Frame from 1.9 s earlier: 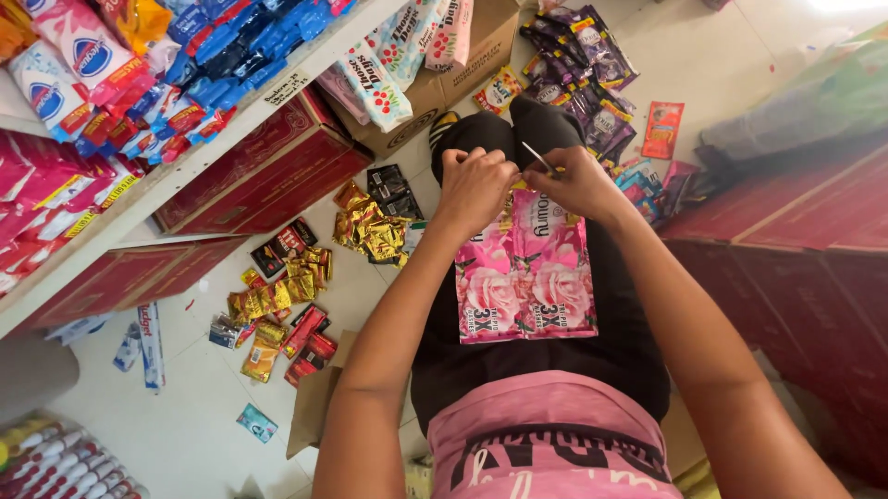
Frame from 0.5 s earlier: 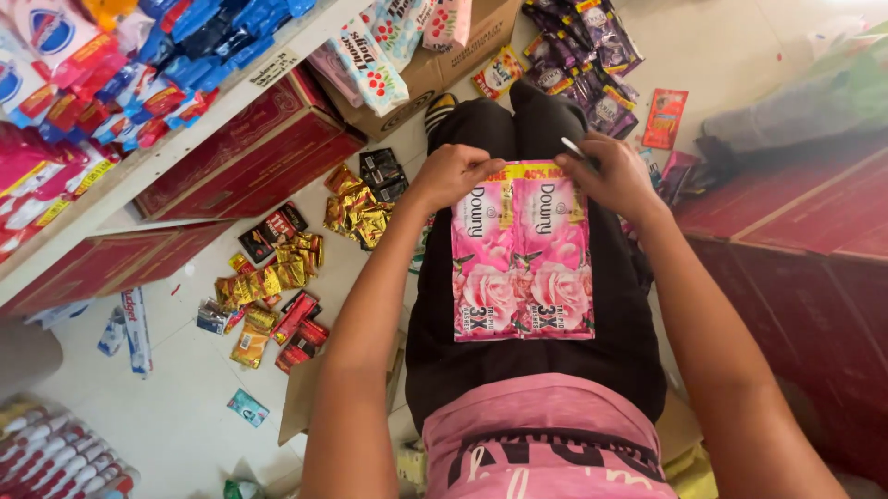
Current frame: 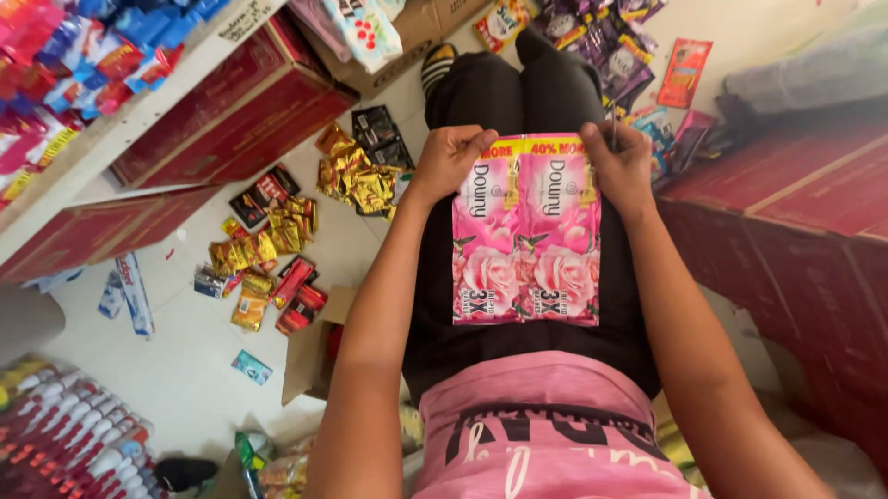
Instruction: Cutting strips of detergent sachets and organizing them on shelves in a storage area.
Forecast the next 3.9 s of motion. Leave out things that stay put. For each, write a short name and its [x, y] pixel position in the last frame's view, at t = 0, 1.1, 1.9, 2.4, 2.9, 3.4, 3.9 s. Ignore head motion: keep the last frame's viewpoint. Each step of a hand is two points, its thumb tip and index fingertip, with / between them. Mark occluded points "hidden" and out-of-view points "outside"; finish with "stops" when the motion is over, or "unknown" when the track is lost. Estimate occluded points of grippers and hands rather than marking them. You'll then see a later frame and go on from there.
pink rose Downy sachet pack: [486, 231] [491, 195] [489, 171] [486, 169] [486, 166] [487, 165] [480, 147]
pink rose Downy sachet pack: [559, 229] [568, 192] [565, 170] [565, 165] [561, 155] [564, 158] [575, 141]
yellow-handled scissors: [615, 137] [626, 122] [622, 115] [622, 118] [617, 148] [616, 145] hidden
left hand: [496, 135]/[476, 160] [473, 109]/[468, 131] [465, 98]/[466, 130] [450, 99]/[464, 135] [461, 127]/[466, 161] [464, 126]/[463, 149] [442, 119]/[451, 150]
right hand: [586, 127]/[591, 143] [605, 109]/[611, 124] [605, 99]/[597, 129] [611, 96]/[596, 119] [596, 133]/[605, 169] [596, 132]/[597, 157] [617, 121]/[612, 153]

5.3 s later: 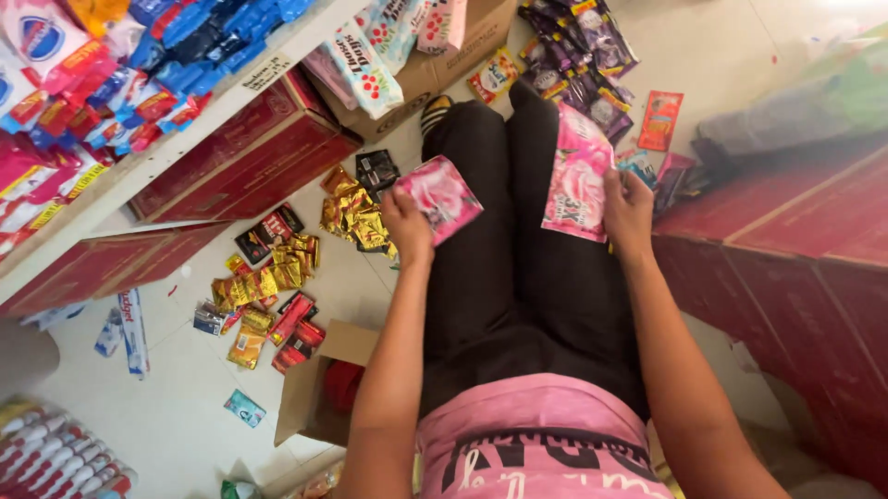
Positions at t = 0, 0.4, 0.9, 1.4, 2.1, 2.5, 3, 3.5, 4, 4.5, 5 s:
pink rose Downy sachet pack: [438, 200] [528, 165] [559, 222] [586, 177] outside outside outside outside hidden hidden hidden
pink rose Downy sachet pack: [579, 176] [586, 213] hidden hidden hidden outside outside outside hidden hidden hidden
yellow-handled scissors: hidden hidden hidden [625, 249] outside outside outside outside outside [622, 78] [614, 81]
left hand: [399, 185]/[406, 191] [487, 135]/[497, 150] [531, 214]/[518, 217] [579, 131]/[582, 134] outside outside outside outside outside [632, 97]/[632, 80] [621, 100]/[621, 85]
right hand: [610, 170]/[605, 186] [613, 207]/[604, 222] [579, 229]/[576, 223] [645, 168]/[621, 159] outside outside outside outside outside [585, 236]/[597, 226] [556, 292]/[555, 292]

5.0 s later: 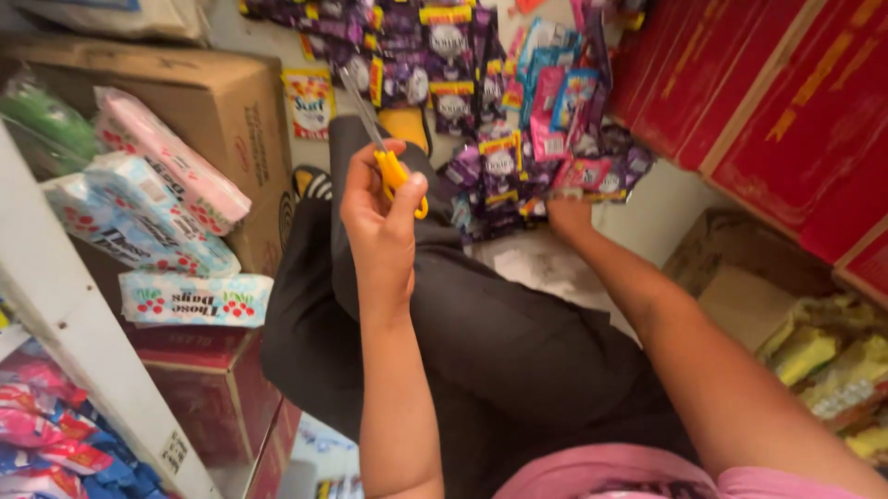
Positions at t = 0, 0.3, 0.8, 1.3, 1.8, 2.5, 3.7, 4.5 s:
yellow-handled scissors: [387, 162] [400, 162] [403, 158] [410, 146] [415, 158] [383, 181] [331, 498] outside
pink and yellow Downy sachet strip: [583, 176] [583, 176] [583, 176] [569, 140] [555, 103] [573, 268] outside outside
blue and pink Surf sachets: [555, 90] [555, 90] [555, 90] [538, 31] [524, 426] stops
left hand: [419, 179]/[399, 151] [434, 182]/[414, 151] [435, 175]/[416, 145] [441, 160]/[421, 129] [444, 177]/[428, 147] [413, 189]/[406, 181] [390, 476]/outside outside
right hand: [552, 210]/[551, 206] [501, 186]/[488, 132] [510, 181]/[520, 169] [502, 53]/[502, 14] [560, 157]/[557, 148] [585, 194]/[590, 194] [509, 359]/[491, 328] [460, 475]/[448, 445]

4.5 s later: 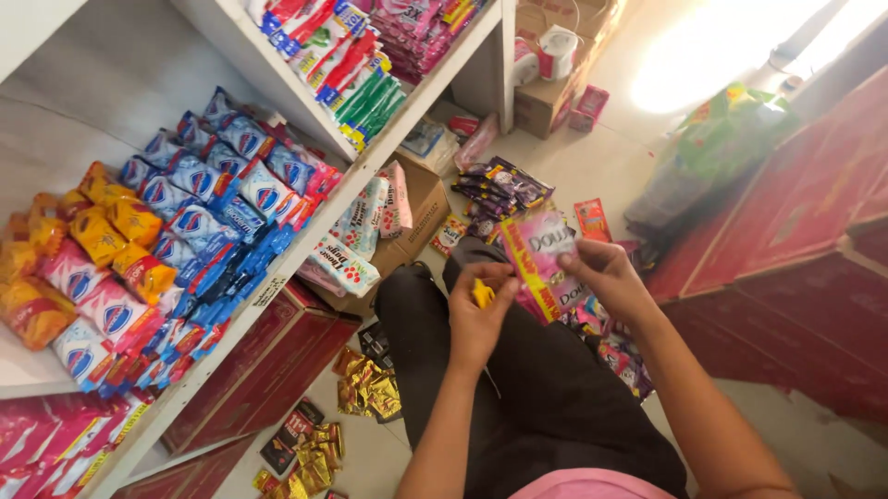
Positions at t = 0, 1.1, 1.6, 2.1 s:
yellow-handled scissors: [481, 292] [461, 265] [458, 250] [489, 239]
pink and yellow Downy sachet strip: [547, 261] [519, 257] [526, 248] [553, 231]
left hand: [515, 285]/[500, 278] [505, 263]/[488, 237] [493, 238]/[483, 221] [520, 222]/[517, 216]
right hand: [562, 261]/[555, 259] [559, 250]/[548, 249] [557, 241]/[544, 242] [574, 231]/[564, 232]

